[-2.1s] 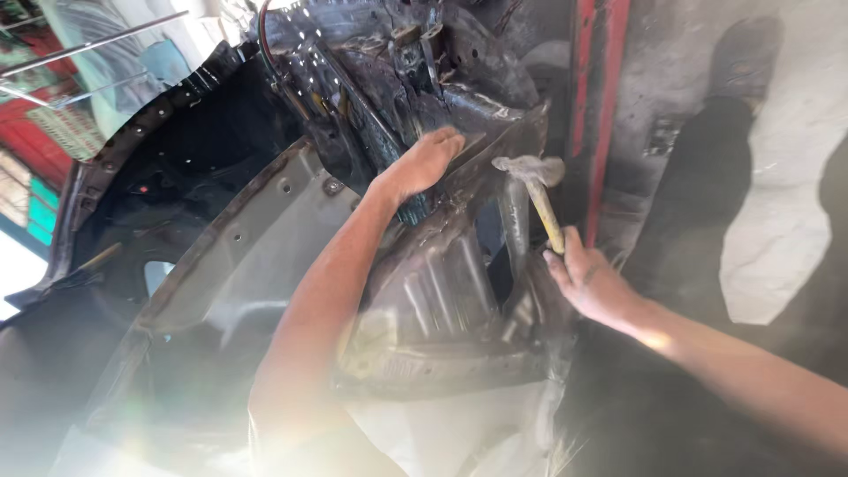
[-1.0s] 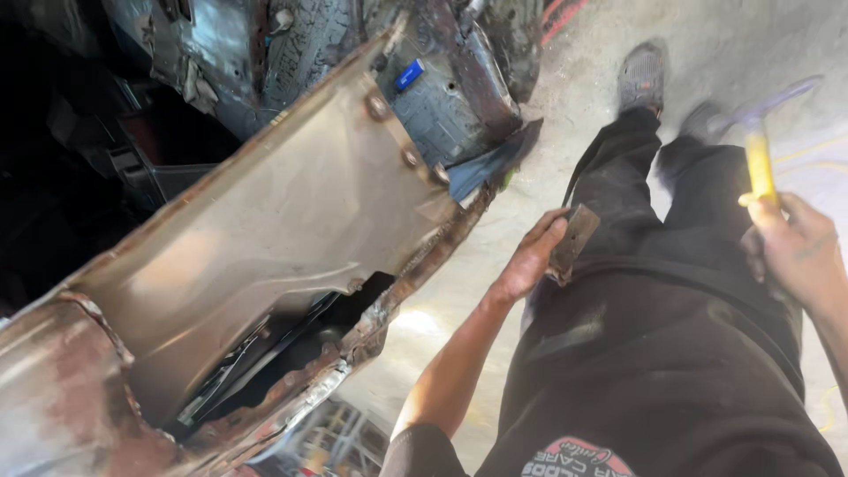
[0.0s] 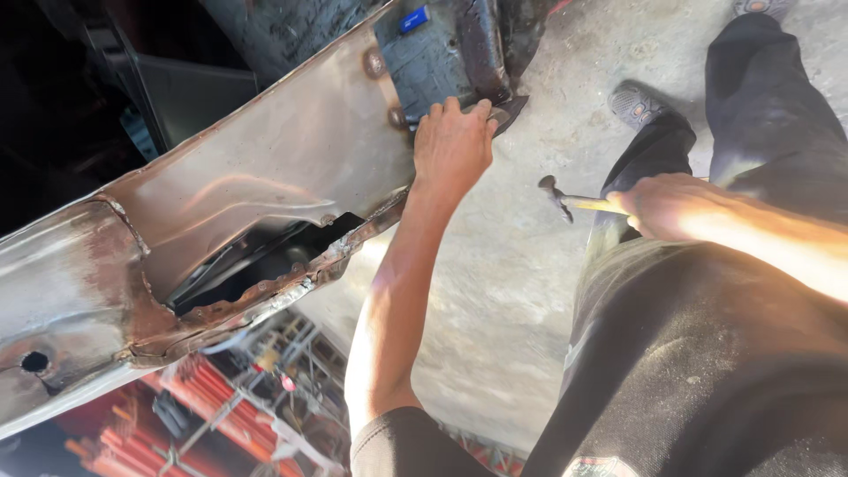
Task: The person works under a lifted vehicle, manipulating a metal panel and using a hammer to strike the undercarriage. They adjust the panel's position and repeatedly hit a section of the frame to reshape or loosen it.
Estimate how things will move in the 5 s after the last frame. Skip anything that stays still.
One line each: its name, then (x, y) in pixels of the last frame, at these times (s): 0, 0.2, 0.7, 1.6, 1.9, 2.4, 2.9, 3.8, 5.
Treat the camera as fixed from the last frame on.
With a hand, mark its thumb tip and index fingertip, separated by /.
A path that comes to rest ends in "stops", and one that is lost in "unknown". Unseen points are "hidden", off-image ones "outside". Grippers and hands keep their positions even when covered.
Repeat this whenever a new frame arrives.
yellow-handled body hammer: (583, 203) (556, 181) (536, 165) (556, 167) (568, 195) (543, 157) (542, 159) (544, 156) (546, 164)
left hand: (493, 124)/(483, 110) (490, 123)/(474, 128) (486, 117)/(485, 116) (487, 123)/(485, 126) (484, 122)/(483, 126) (482, 121)/(482, 123) (482, 127)/(479, 129) (476, 130)/(475, 134) (469, 140)/(468, 134)
right hand: (634, 220)/(617, 203) (604, 209)/(588, 185) (581, 193)/(570, 172) (595, 204)/(577, 183) (611, 224)/(606, 215) (591, 198)/(579, 179) (595, 220)/(584, 201) (589, 244)/(591, 240) (585, 198)/(574, 184)

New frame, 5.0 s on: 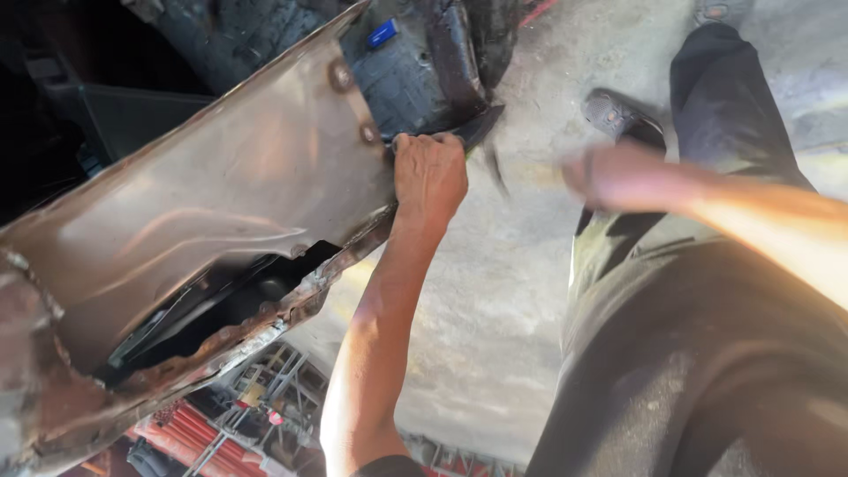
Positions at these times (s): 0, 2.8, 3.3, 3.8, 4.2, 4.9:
yellow-handled body hammer: (530, 174) (606, 265) (612, 276) (587, 229) (560, 123) (766, 87)
right hand: (574, 207)/(561, 192) (639, 237)/(651, 213) (640, 236)/(650, 218) (625, 195)/(638, 171) (600, 135)/(631, 105) (802, 135)/(833, 134)

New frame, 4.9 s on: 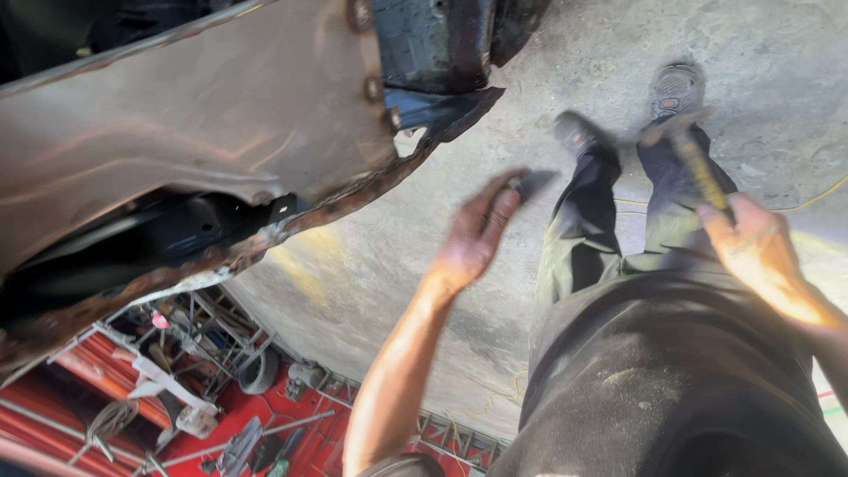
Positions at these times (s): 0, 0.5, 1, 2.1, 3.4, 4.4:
yellow-handled body hammer: (696, 162) (626, 125) (531, 95) (541, 70) (543, 67) (535, 161)
steel dolly block: (527, 184) (515, 184) (510, 139) (526, 120) (536, 111) (611, 189)
left hand: (513, 198)/(523, 175) (501, 193)/(515, 180) (502, 145)/(503, 128) (518, 121)/(510, 114) (526, 115)/(520, 104) (595, 190)/(584, 176)
right hand: (703, 210)/(722, 215) (647, 180)/(653, 143) (568, 113)/(562, 90) (570, 78)/(565, 70) (573, 92)/(574, 71) (578, 193)/(560, 163)

